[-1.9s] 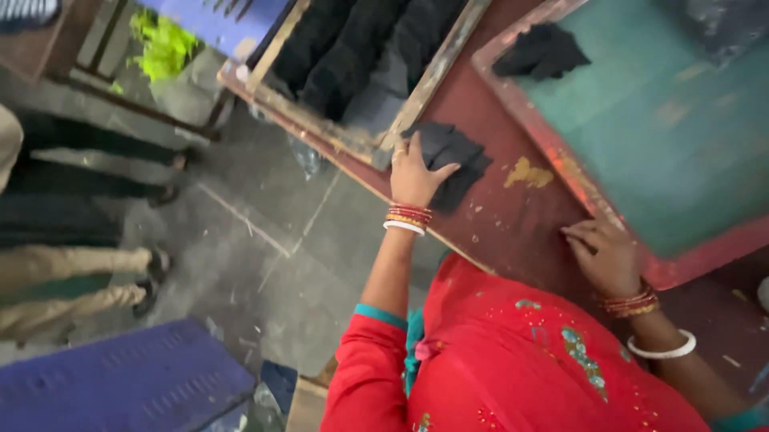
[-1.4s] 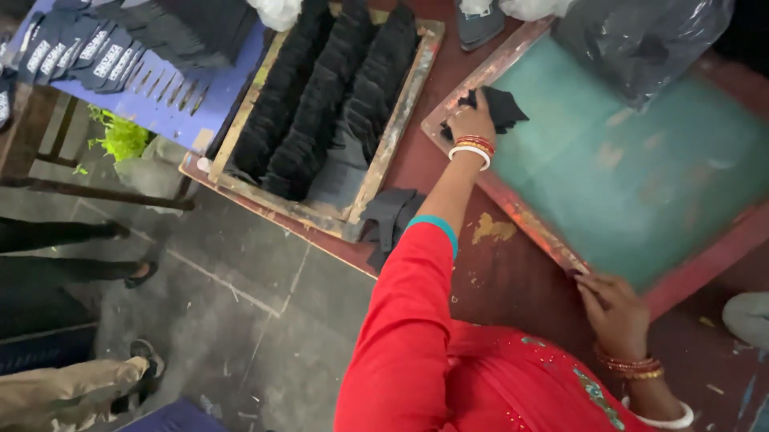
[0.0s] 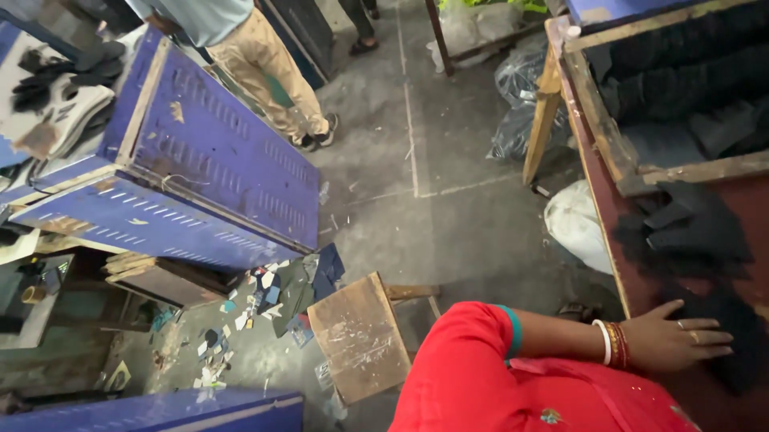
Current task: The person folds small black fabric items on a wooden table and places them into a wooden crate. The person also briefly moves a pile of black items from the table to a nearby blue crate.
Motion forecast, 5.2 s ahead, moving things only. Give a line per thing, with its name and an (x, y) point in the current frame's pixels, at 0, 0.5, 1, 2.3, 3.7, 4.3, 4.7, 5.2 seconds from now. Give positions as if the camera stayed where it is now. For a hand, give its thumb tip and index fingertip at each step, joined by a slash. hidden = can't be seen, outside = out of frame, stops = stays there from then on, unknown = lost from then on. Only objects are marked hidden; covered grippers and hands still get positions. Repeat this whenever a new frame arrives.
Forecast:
bunch of black fabric cutouts: (725, 330) (723, 329) (757, 346) (755, 344) (755, 344) (731, 353) (724, 354) (725, 358)
left hand: (689, 357)/(730, 349) (698, 355)/(725, 355) (708, 366)/(738, 363) (699, 277)/(700, 246) (690, 250)/(687, 220) (704, 395)/(728, 379) (708, 395)/(723, 380) (711, 285)/(711, 251)

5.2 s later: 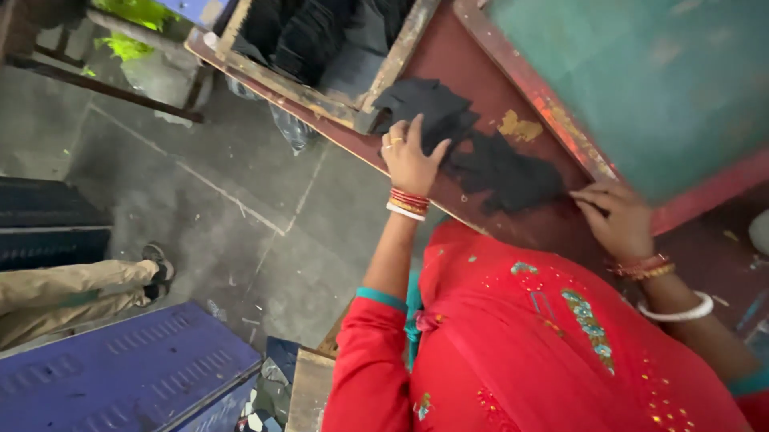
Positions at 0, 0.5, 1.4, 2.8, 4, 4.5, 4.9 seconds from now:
left hand: (453, 145)/(431, 124) (528, 207)/(524, 189) (496, 180)/(474, 147) (524, 206)/(515, 191) (428, 129)/(412, 121) (471, 155)/(458, 144) (473, 160)/(444, 143)
right hand: (580, 203)/(578, 194) (546, 191)/(538, 181) (568, 198)/(563, 190) (553, 194)/(547, 185) (569, 202)/(561, 193) (580, 200)/(573, 189) (576, 197)/(571, 187)

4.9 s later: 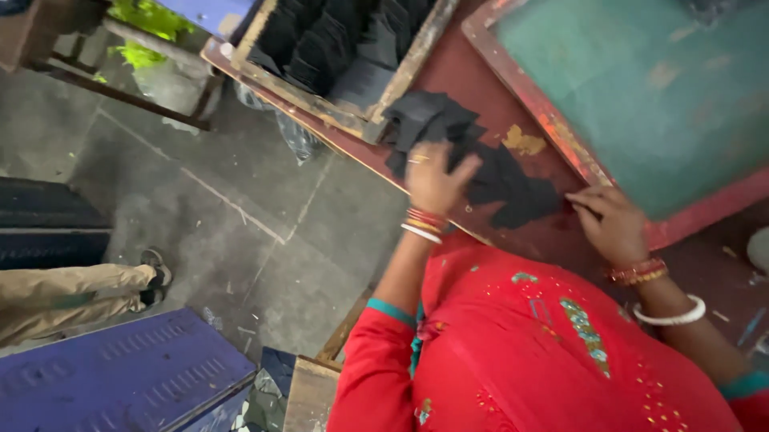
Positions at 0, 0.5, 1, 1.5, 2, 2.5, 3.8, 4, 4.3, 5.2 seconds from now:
bunch of black fabric cutouts: (514, 190) (501, 173) (511, 179) (506, 185) (506, 177) (506, 177) (496, 176) (502, 177) (483, 158) (521, 190)
left hand: (478, 168)/(450, 151) (523, 218)/(514, 200) (523, 219)/(518, 202) (459, 157)/(436, 141) (520, 218)/(514, 202) (519, 217)/(510, 200) (517, 216)/(514, 201) (518, 217)/(512, 200) (460, 167)/(449, 152) (506, 218)/(508, 200)
right hand: (578, 206)/(572, 196) (541, 195)/(536, 185) (570, 224)/(557, 215) (572, 208)/(565, 201) (552, 215)/(541, 206) (558, 223)/(543, 214) (534, 206)/(521, 197) (554, 220)/(539, 214) (586, 210)/(577, 200) (539, 216)/(526, 209)

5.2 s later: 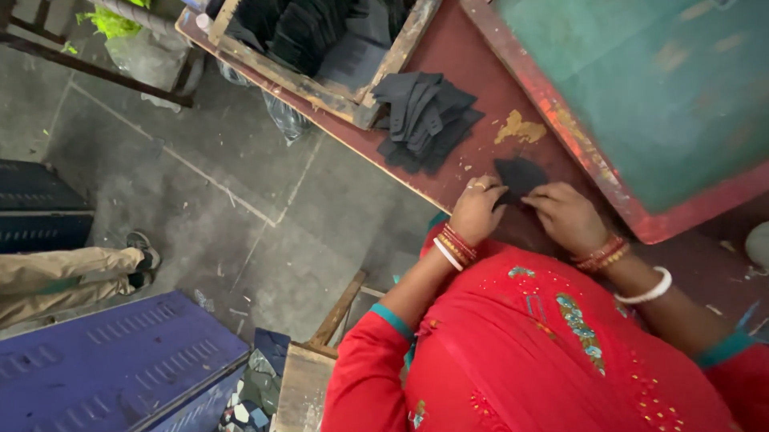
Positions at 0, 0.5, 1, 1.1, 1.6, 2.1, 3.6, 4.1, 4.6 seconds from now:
bunch of black fabric cutouts: (519, 178) (521, 181) (511, 188) (511, 188) (503, 179) (514, 181) (510, 182) (476, 145) hidden
left hand: (503, 207)/(506, 188) (503, 205)/(503, 187) (415, 116)/(400, 104) (436, 123)/(414, 105) (500, 207)/(497, 190) (500, 207)/(492, 190) (495, 203)/(487, 186) (439, 171)/(425, 160) (398, 111)/(380, 116)
right hand: (537, 206)/(525, 198) (551, 217)/(536, 208) (570, 202)/(561, 194) (568, 201)/(559, 193) (523, 191)/(509, 185) (544, 207)/(529, 200) (567, 215)/(552, 206) (482, 150)/(476, 116) (442, 111)/(447, 84)

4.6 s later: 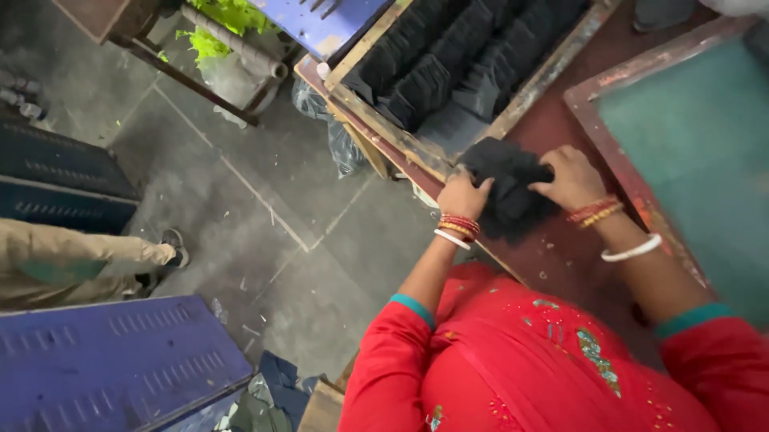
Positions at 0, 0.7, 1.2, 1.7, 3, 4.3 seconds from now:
stack of black fabric pieces: hidden (503, 170) (529, 193) (594, 236) (594, 256) (476, 89)
left hand: (491, 177)/(469, 177) (492, 195)/(488, 177) (519, 212)/(508, 179) (575, 252)/(585, 206) (578, 274)/(582, 236) (457, 119)/(458, 84)
right hand: (536, 186)/(545, 162) (510, 177)/(518, 154) (536, 203)/(543, 172) (592, 255)/(602, 218) (596, 267)/(605, 231) (471, 113)/(501, 66)

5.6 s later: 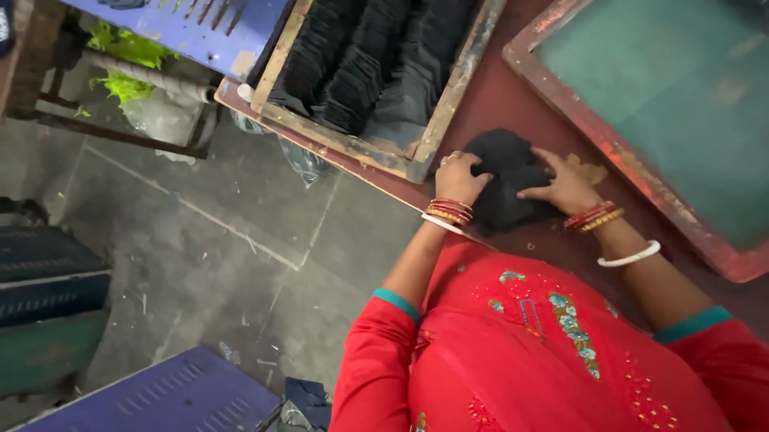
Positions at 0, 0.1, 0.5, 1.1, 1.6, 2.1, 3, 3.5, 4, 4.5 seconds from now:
loose pile of black fabric pieces: (499, 180) (500, 180) (489, 181) (480, 178) stops
stack of black fabric pieces: (497, 154) (499, 154) (511, 159) (531, 165) (579, 193) (571, 192) (401, 93) (415, 99) (403, 95) (403, 95)
small black fabric cutout: (526, 192) (536, 192) (565, 217) (594, 233) (594, 233) (594, 233) (594, 233) (594, 233) (590, 225) (497, 149)
left hand: (488, 176)/(476, 162) (488, 177)/(477, 164) (500, 185)/(491, 165) (524, 193)/(511, 173) (554, 218)/(548, 182) (553, 215)/(552, 178) (351, 172)/(347, 152) (408, 127)/(400, 83) (439, 174)/(442, 167) (470, 207)/(458, 189)
right hand: (522, 197)/(533, 152) (533, 201)/(540, 165) (581, 225)/(573, 209) (537, 186)/(528, 124) (581, 213)/(585, 151) (565, 213)/(570, 169) (404, 115)/(416, 86) (491, 116)/(506, 92) (580, 240)/(625, 224) (505, 162)/(512, 148)

